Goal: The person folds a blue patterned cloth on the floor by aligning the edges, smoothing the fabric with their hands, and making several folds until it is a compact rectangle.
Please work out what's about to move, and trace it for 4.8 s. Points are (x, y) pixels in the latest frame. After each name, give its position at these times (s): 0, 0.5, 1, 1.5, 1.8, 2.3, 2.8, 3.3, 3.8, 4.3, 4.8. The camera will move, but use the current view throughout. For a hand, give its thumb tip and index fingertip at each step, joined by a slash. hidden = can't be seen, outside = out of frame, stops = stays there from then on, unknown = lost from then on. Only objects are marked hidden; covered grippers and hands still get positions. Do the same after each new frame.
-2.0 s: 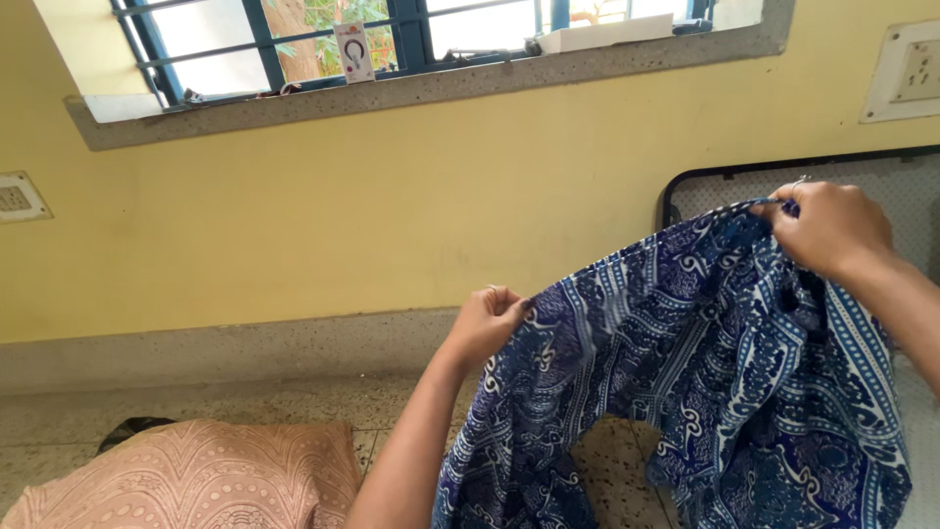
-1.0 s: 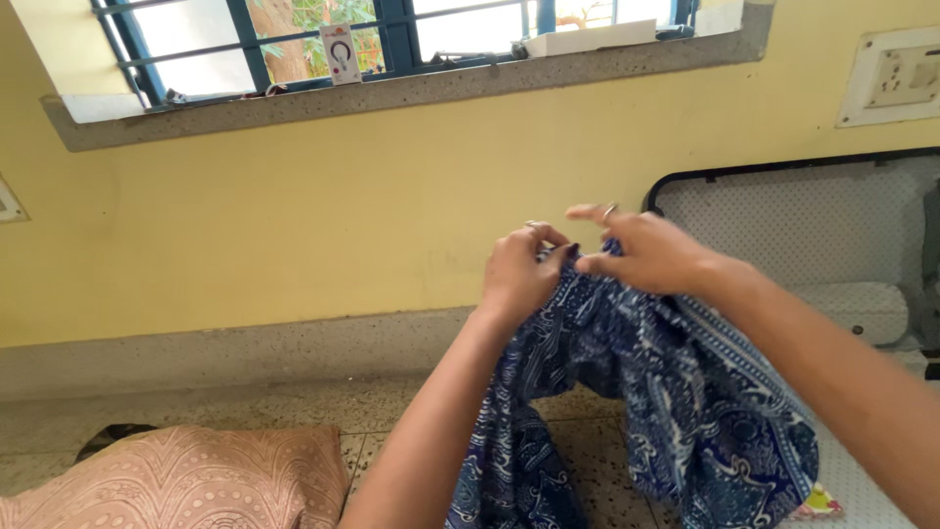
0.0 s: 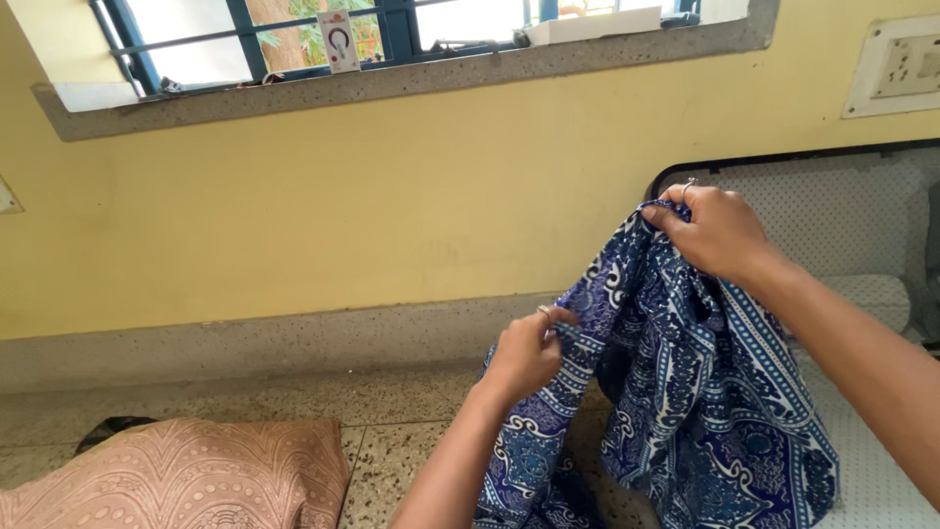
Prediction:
blue patterned cloth: (661, 375) (676, 365) (607, 337) (523, 303) (539, 315) (583, 346) (585, 407) (602, 386) (602, 342) (631, 358) (622, 335)
left hand: (546, 343)/(569, 328) (550, 330)/(548, 327) (401, 193)/(401, 200) (348, 113)/(353, 102) (364, 147)/(370, 143) (469, 200)/(462, 200) (556, 259)/(561, 253) (563, 321)/(559, 301) (605, 390)/(587, 378) (475, 295)/(476, 291) (420, 258)/(410, 245)
right hand: (646, 212)/(663, 203) (692, 198)/(714, 192) (627, 192)/(646, 187) (597, 127)/(619, 119) (615, 163)/(630, 159) (649, 181)/(686, 178) (557, 276)/(556, 260) (592, 214)/(610, 213) (618, 172)/(633, 175) (712, 179)/(726, 184) (704, 174)/(725, 183)

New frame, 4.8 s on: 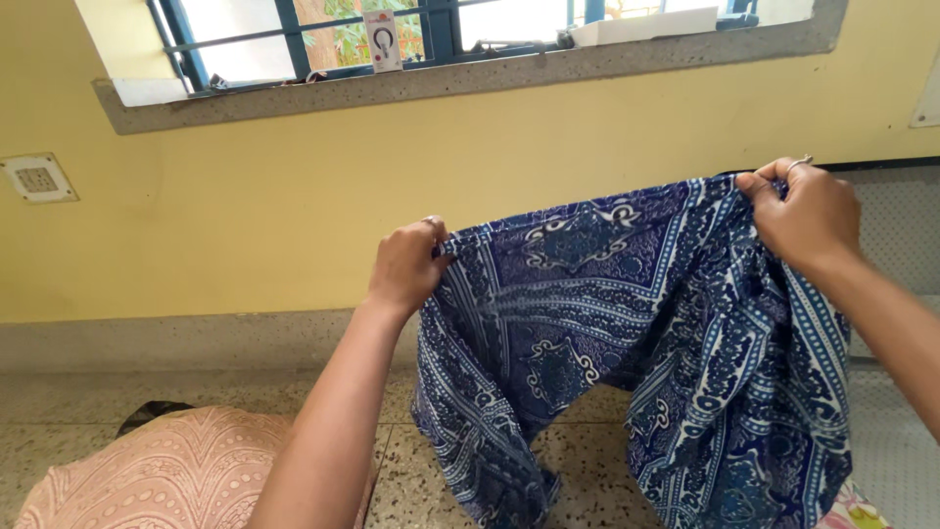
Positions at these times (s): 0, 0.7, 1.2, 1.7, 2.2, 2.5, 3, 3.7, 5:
blue patterned cloth: (654, 338) (650, 361) (635, 383) (610, 421) (622, 390) (620, 387) (660, 403) (651, 410) (627, 392)
left hand: (453, 255)/(444, 243) (460, 285)/(461, 278) (536, 268)/(535, 260) (558, 297)/(560, 281) (472, 296)/(472, 288) (461, 279)/(458, 276) (605, 313)/(593, 289) (560, 309)/(555, 296) (528, 293)/(521, 283)
right hand: (741, 179)/(763, 189) (728, 216)/(744, 220) (638, 247)/(663, 234) (581, 299)/(592, 292) (650, 248)/(676, 252) (662, 247)/(683, 245) (642, 251)/(669, 250) (617, 260)/(642, 258) (658, 217)/(676, 236)

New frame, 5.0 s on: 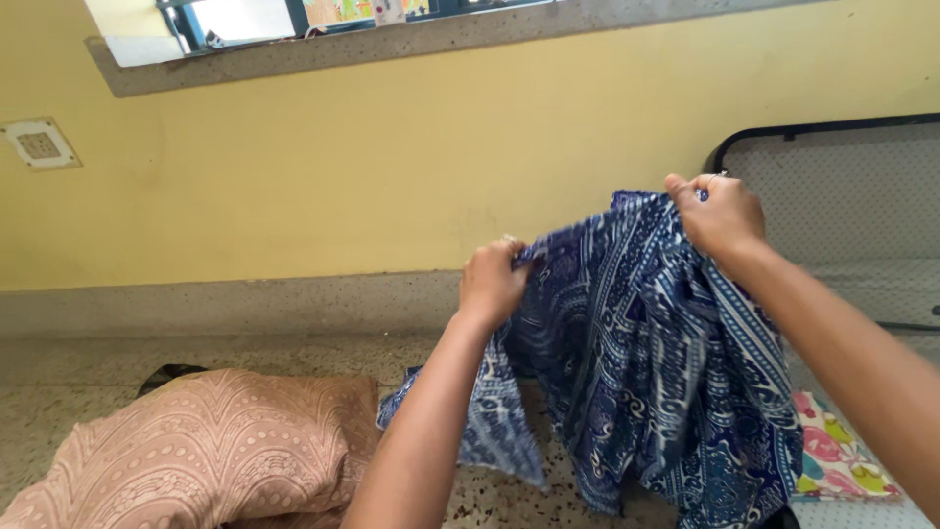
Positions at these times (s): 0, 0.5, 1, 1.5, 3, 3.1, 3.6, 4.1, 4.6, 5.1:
blue patterned cloth: (632, 360) (587, 384) (589, 376) (572, 361) (556, 375) (553, 374) (548, 372) (556, 378) (556, 377) (554, 386)
left hand: (532, 260)/(524, 251) (558, 271)/(563, 258) (520, 313)/(522, 293) (508, 365)/(507, 350) (544, 345)/(539, 309) (557, 343)/(551, 316) (571, 405)/(549, 374) (545, 415)/(549, 397) (588, 382)/(587, 367) (596, 379)/(579, 350)
right hand: (667, 181)/(685, 202) (566, 276)/(564, 245) (568, 284)/(574, 274) (554, 248)/(552, 235) (542, 392)/(550, 399) (552, 386)/(556, 393) (559, 366)/(558, 373) (583, 345)/(587, 350) (623, 384)/(628, 359) (608, 375)/(614, 362)

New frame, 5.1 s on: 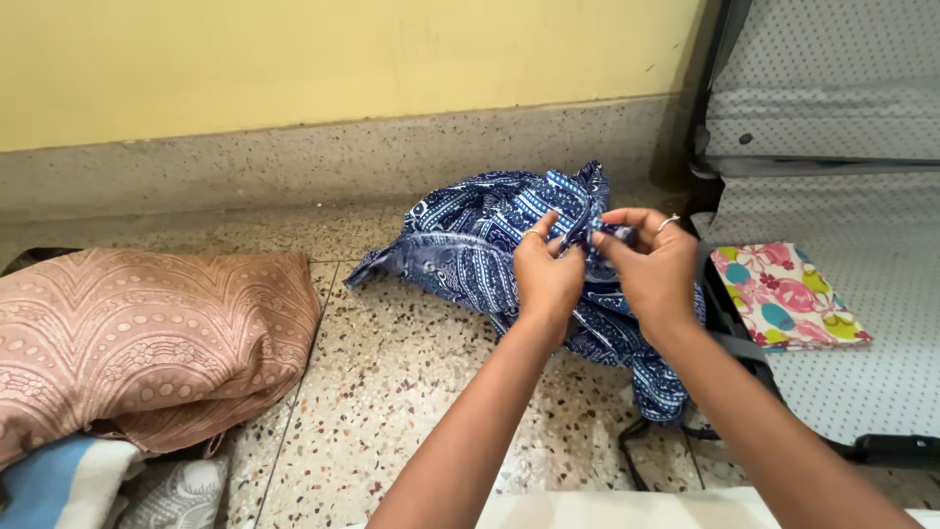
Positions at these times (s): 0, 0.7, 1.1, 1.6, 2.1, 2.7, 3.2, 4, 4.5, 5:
blue patterned cloth: (521, 257) (522, 263) (520, 261) (518, 262) (520, 261) (515, 257) (548, 270) (548, 265) (511, 243) (509, 221)
left hand: (580, 244)/(556, 209) (568, 229)/(571, 217) (562, 225)/(574, 218) (540, 239)/(557, 242) (536, 251)/(547, 257) (567, 228)/(569, 219) (506, 219)/(521, 207) (404, 119)/(415, 104) outside outside
right hand: (597, 237)/(607, 219) (587, 233)/(587, 219) (577, 233)/(576, 209) (555, 260)/(557, 231) (566, 259)/(564, 246) (572, 253)/(591, 198) (570, 260)/(563, 221) (595, 244)/(601, 228) (524, 217)/(487, 160) (514, 140)/(496, 138)

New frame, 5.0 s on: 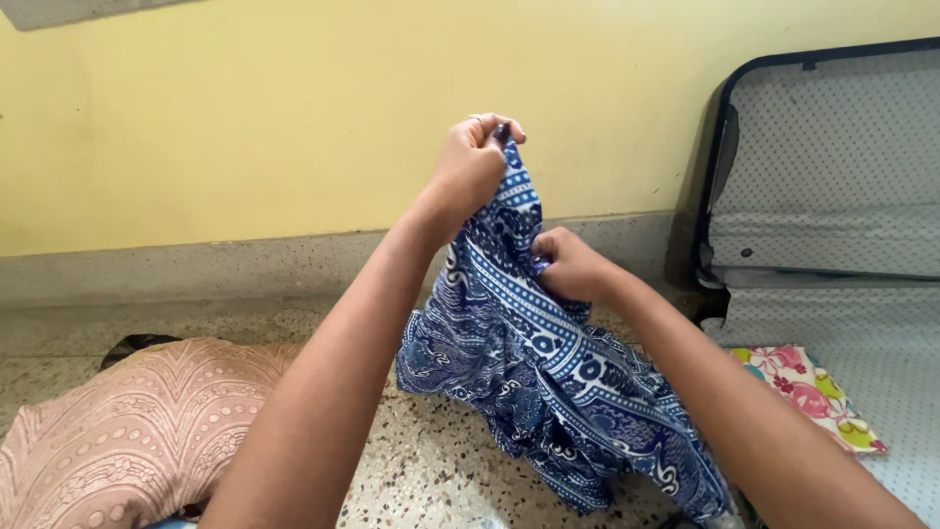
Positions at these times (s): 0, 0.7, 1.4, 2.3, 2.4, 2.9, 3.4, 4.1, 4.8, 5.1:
blue patterned cloth: (536, 345) (545, 351) (544, 359) (532, 314) (546, 304) (547, 236) (543, 222) (547, 313) (582, 364) (557, 352)
left hand: (496, 144)/(521, 146) (486, 137)/(508, 129) (481, 136)/(497, 124) (398, 130)/(414, 115) (391, 132)/(402, 120) (314, 26)/(333, 10) outside (358, 84)/(375, 97) (552, 217)/(546, 207) (461, 154)/(471, 136)
right hand: (539, 276)/(525, 272) (541, 272)/(532, 253) (548, 298)/(547, 290) (614, 248)/(638, 256) (633, 210)/(644, 220) (653, 109)/(685, 96) (653, 63)/(675, 61) (613, 198)/(628, 191) (583, 243)/(590, 238) (561, 333)/(569, 295)

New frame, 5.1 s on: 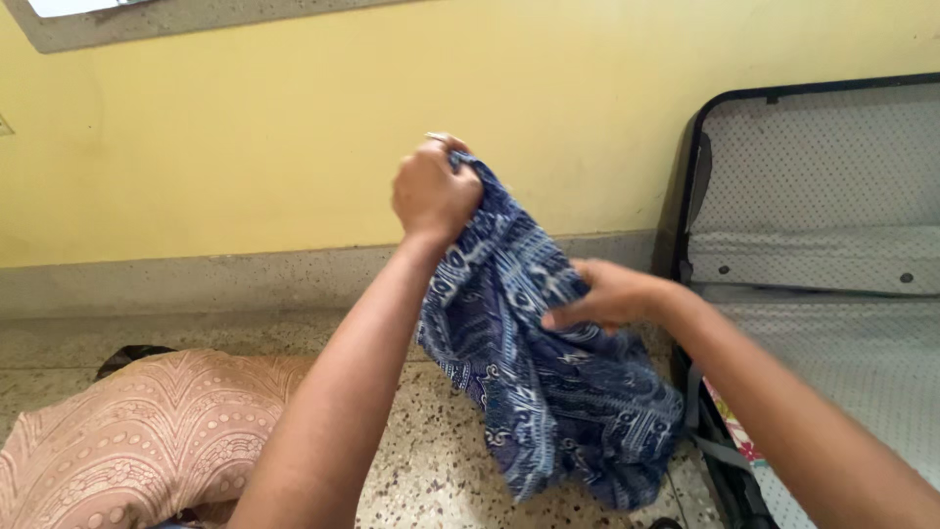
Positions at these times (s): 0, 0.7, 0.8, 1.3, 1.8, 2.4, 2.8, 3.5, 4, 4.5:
blue patterned cloth: (543, 345) (479, 323) (497, 305) (534, 333) (526, 352) (520, 360) (523, 365) (514, 359) (508, 368) (586, 306)
left hand: (455, 168)/(464, 151) (298, 86)/(299, 76) (295, 83)/(298, 73) (485, 159)/(506, 152) (466, 204)/(488, 196) (467, 215)/(476, 209) (422, 180)/(432, 172) (402, 164)/(406, 155) (405, 176)/(411, 165) (403, 195)/(401, 205)
right hand: (548, 328)/(556, 295) (667, 251)/(677, 257) (718, 209)/(721, 208) (614, 307)/(606, 271) (514, 283)/(498, 252) (550, 290)/(555, 296) (575, 319)/(575, 320) (569, 306)/(571, 305) (521, 362)/(550, 357) (697, 166)/(690, 162)

